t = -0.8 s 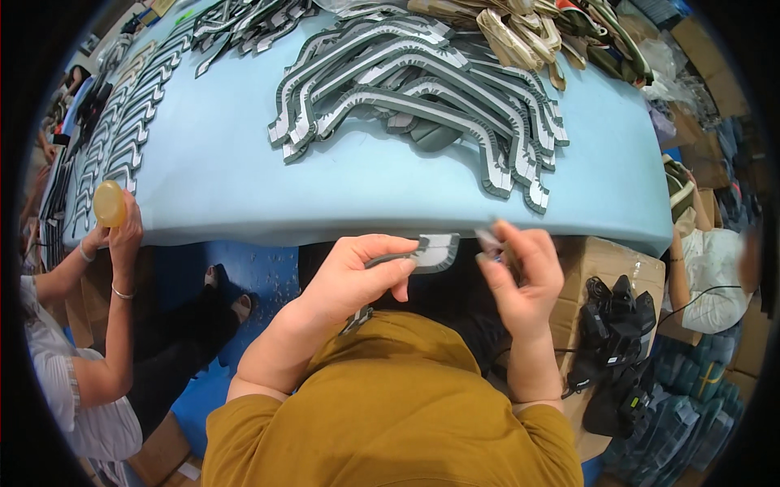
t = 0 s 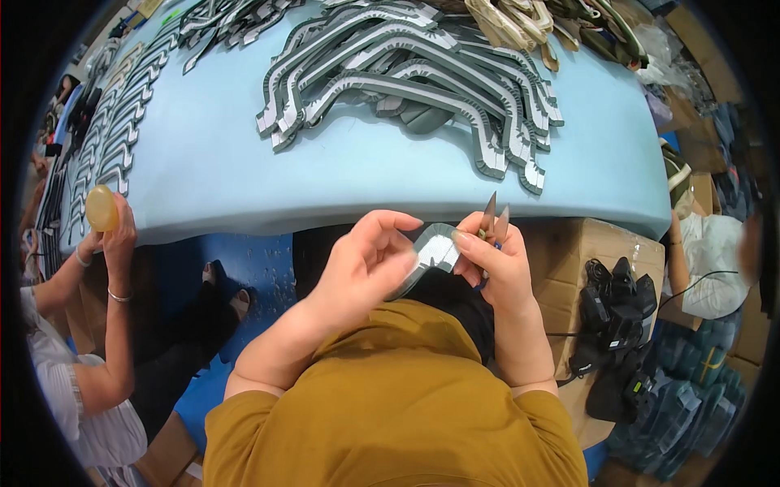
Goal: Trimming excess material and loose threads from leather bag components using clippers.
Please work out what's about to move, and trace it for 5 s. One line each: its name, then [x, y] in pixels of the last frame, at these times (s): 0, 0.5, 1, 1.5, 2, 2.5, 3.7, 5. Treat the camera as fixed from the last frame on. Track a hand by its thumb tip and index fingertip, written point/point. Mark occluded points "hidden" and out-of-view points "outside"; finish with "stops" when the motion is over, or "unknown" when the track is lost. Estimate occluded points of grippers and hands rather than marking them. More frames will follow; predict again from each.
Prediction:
curved grey and white leather strip: [427, 254] [405, 240] [408, 236] [405, 239] [383, 228] [406, 218] [339, 191] [318, 190]
small metal thread clippers: [494, 224] [457, 249] [445, 249] [445, 250] [465, 257] [460, 268] [450, 252] [430, 281]
left hand: [412, 257]/[415, 227] [402, 243]/[404, 242] [404, 246]/[408, 243] [402, 249]/[405, 246] [367, 207]/[376, 197] [421, 343]/[430, 316] [390, 239]/[392, 248] [386, 240]/[397, 213]
right hand: [463, 235]/[456, 241] [461, 263]/[461, 230] [449, 257]/[450, 232] [450, 260]/[451, 235] [438, 261]/[460, 225] [429, 283]/[437, 280] [453, 260]/[450, 231] [436, 256]/[432, 250]

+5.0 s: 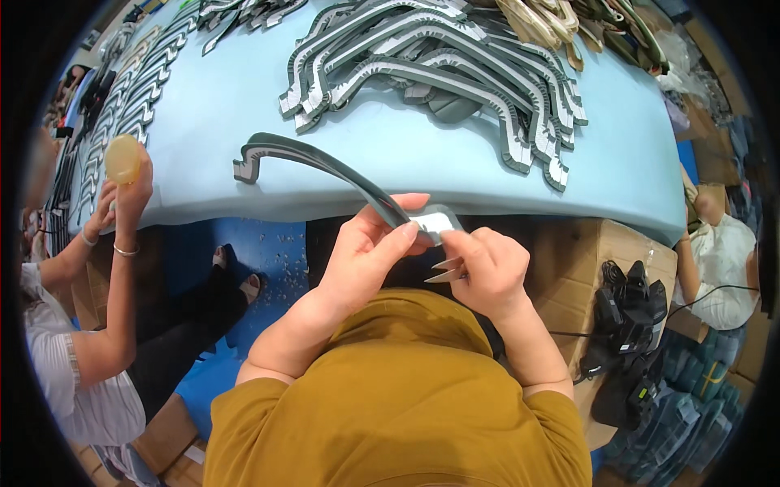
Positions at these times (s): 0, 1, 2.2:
curved grey and white leather strip: [341, 172] [334, 209] [333, 211]
small metal thread clippers: [451, 270] [457, 251] [481, 244]
left hand: [409, 226]/[421, 200] [408, 248]/[418, 207] [396, 239]/[404, 204]
right hand: [458, 245]/[455, 238] [466, 258]/[463, 237] [487, 255]/[488, 230]

